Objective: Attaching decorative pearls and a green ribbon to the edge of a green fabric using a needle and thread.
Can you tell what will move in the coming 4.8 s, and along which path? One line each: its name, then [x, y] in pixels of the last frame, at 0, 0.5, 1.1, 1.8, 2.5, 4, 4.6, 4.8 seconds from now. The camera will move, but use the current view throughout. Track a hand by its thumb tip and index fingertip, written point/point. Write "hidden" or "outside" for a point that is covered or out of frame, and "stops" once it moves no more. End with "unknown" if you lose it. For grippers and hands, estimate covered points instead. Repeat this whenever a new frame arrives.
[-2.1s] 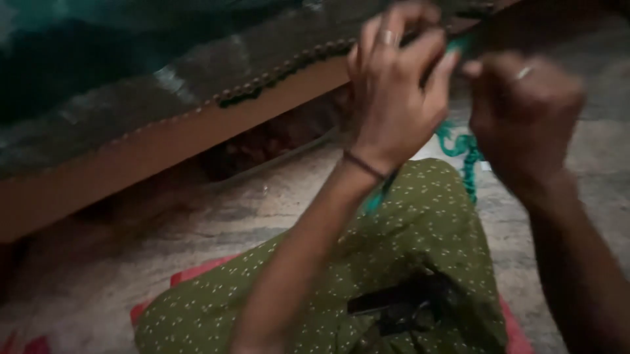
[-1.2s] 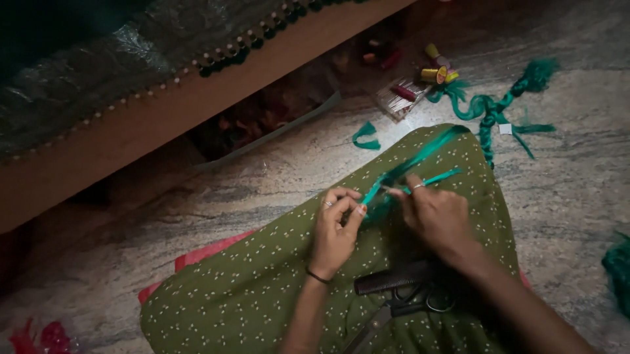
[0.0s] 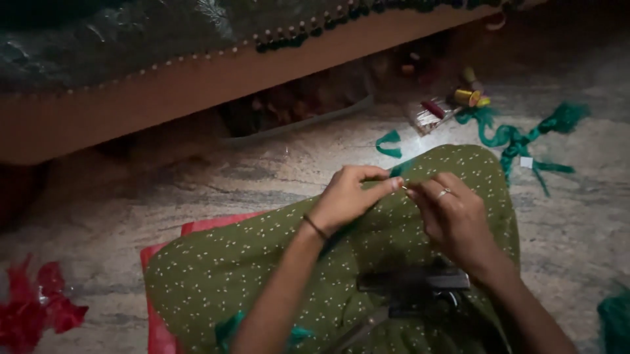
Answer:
green silk thread bundle: [340, 234] [347, 234] [343, 212] [415, 145] [410, 145] [478, 176] [470, 187] [476, 190]
metal needle: [407, 189] [396, 171] [412, 131] [445, 53] [432, 62] hidden hidden hidden
dark brown comb: [413, 281] [413, 281] [413, 281] [413, 281] [413, 281] hidden hidden [495, 164]
left hand: [395, 182]/[392, 179] [398, 154]/[391, 159] [299, 98]/[301, 111] [422, 66]/[433, 56] [410, 76]/[410, 79] [458, 200]/[462, 201] [433, 216]/[437, 221] [441, 219]/[445, 223]
right hand: [412, 195]/[416, 188] [417, 180]/[402, 167] [383, 241]/[366, 228] [468, 42]/[466, 34] [457, 13]/[442, 24] [522, 203]/[514, 193] [532, 167]/[532, 160] [513, 180]/[506, 180]

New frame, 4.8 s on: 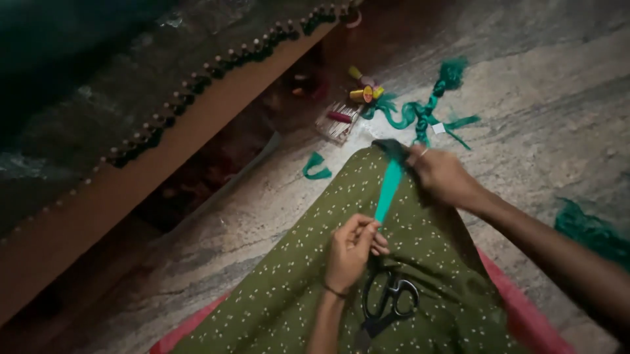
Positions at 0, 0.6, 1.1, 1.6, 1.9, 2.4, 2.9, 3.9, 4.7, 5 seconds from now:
green silk thread bundle: [390, 185] [381, 191] [388, 200] [387, 198] [376, 206] [369, 211] [363, 200] [367, 215] [383, 183] [376, 188]
metal needle: hidden [360, 239] hidden hidden hidden hidden hidden [313, 238] hidden hidden
dark brown comb: [396, 151] [448, 123] [408, 153] [406, 151] [413, 150] [387, 191] [395, 153] [489, 125] [474, 116] [377, 182]
left hand: [374, 226]/[380, 227] [357, 247]/[364, 248] [365, 249]/[372, 248] [357, 255]/[364, 255] [332, 268]/[340, 266] [322, 261]/[330, 257] [327, 254]/[327, 243] [310, 249]/[309, 239] [354, 192]/[354, 195] [350, 220]/[355, 222]
right hand: [418, 158]/[414, 159] [454, 124]/[448, 118] [428, 178]/[425, 164] [420, 169]/[425, 161] [428, 172]/[415, 157] [429, 181]/[416, 158] [408, 168]/[410, 161] [496, 143]/[501, 141] [469, 149]/[472, 146] [403, 193]/[409, 186]

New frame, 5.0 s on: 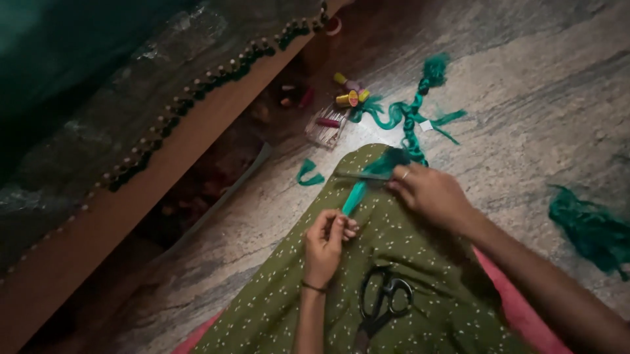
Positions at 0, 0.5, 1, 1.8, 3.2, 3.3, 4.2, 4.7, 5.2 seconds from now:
green silk thread bundle: [364, 184] [373, 186] [370, 195] [357, 207] [354, 206] [355, 203] [356, 205] [347, 200] [344, 205]
metal needle: hidden hidden hidden hidden [311, 241] [308, 240] [308, 243] [302, 249] [303, 253]
dark brown comb: [366, 178] [387, 137] [394, 138] [349, 195] [399, 131] [401, 128] [396, 175] [401, 145] [379, 166]
left hand: [341, 218]/[347, 220] [342, 217]/[349, 215] [336, 226]/[344, 226] [321, 237]/[326, 235] [309, 251]/[311, 252] [306, 251]/[309, 252] [306, 248]/[303, 241] [301, 250]/[298, 243] [301, 252]/[299, 247]
right hand: [392, 187]/[397, 179] [404, 160]/[408, 156] [414, 160]/[418, 161] [394, 201]/[374, 188] [417, 149]/[418, 143] [416, 158]/[417, 152] [429, 193]/[422, 182] [421, 170]/[426, 161] [419, 179]/[413, 169]

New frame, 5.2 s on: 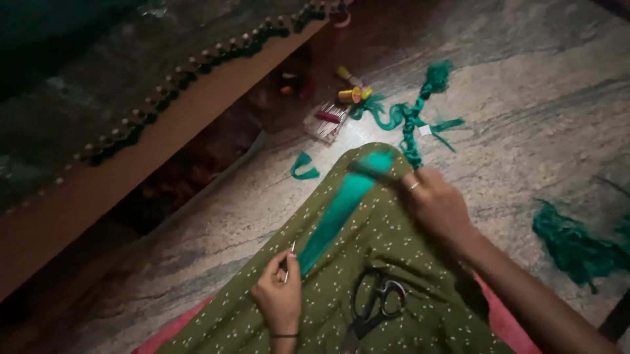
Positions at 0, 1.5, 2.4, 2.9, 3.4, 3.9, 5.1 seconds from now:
green silk thread bundle: [337, 211] [310, 202] [301, 202] [135, 243] [144, 250] [137, 254] [112, 294]
metal needle: [290, 258] [254, 235] [239, 241] hidden hidden hidden hidden
dark brown comb: [376, 175] [288, 313] stops
green saree with silver border: [98, 59] outside outside outside outside outside outside
left hand: [289, 257]/[287, 251] [84, 176]/[84, 173] [93, 182]/[92, 176] [110, 236]/[114, 237] [105, 252]/[107, 249] [106, 251]/[108, 248] [88, 246]/[99, 230]
right hand: [414, 191]/[409, 180] [252, 221]/[249, 223] [236, 225]/[233, 229] [128, 216]/[115, 213] [127, 220]/[116, 222] [121, 224]/[108, 226] [46, 241]/[35, 236]

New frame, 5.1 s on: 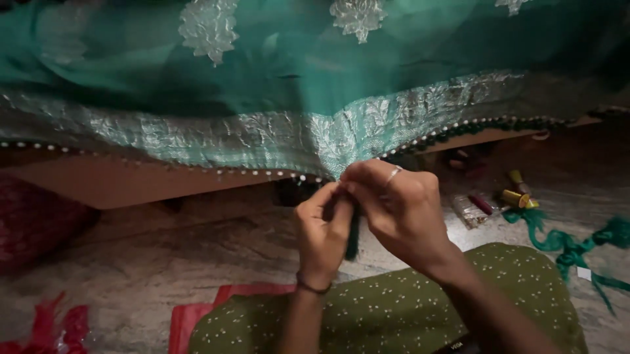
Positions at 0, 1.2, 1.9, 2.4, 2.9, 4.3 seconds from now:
green silk thread bundle: [351, 236] [347, 205] [354, 110] [355, 117] [370, 265] [353, 208]
green saree with silver border: [315, 84] [297, 76] [301, 83] [301, 86] [323, 89] [323, 96]
left hand: [347, 194]/[353, 187] [336, 170]/[357, 172] [349, 182]/[367, 185] [352, 188]/[364, 176] [340, 192]/[331, 191] [347, 193]/[362, 187]
right hand: [354, 180]/[350, 173] [336, 118]/[336, 118] [448, 171]/[435, 171] unknown

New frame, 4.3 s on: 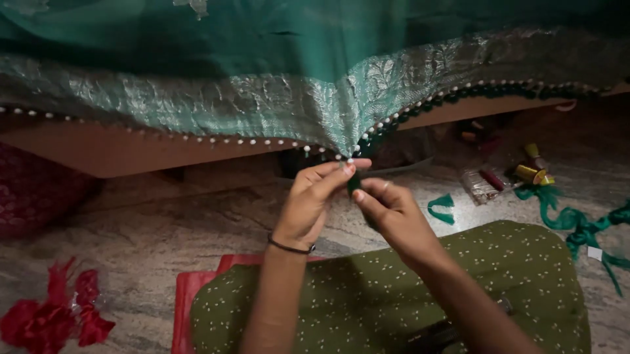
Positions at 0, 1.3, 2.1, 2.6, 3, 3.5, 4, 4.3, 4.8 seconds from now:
green silk thread bundle: [355, 185] [356, 189] [352, 186] [357, 200] [352, 190] [365, 194] [361, 192] [356, 205] [361, 205]
dark brown comb: [448, 329] [448, 329] [435, 333] [419, 181] [416, 170] [421, 176] [418, 205] [440, 342] [440, 342]
green saree with silver border: [325, 64] [332, 58] [334, 60] [326, 57] [329, 50] [338, 53] [340, 58] [327, 56] [325, 63]
left hand: [348, 169]/[365, 163] [345, 169]/[355, 164] [343, 162]/[360, 159] [345, 159]/[360, 157] [346, 163]/[362, 163] [352, 163]/[363, 162] [356, 166]/[370, 165] [355, 186]/[365, 185] [341, 188]/[339, 166]
right hand: [358, 196]/[349, 197] [364, 179]/[351, 177] [446, 310]/[442, 309] [432, 186]/[388, 179] [441, 173]/[405, 157] [432, 183]/[415, 173] [431, 207]/[418, 201] [419, 257]/[410, 251] [365, 188]/[356, 192]

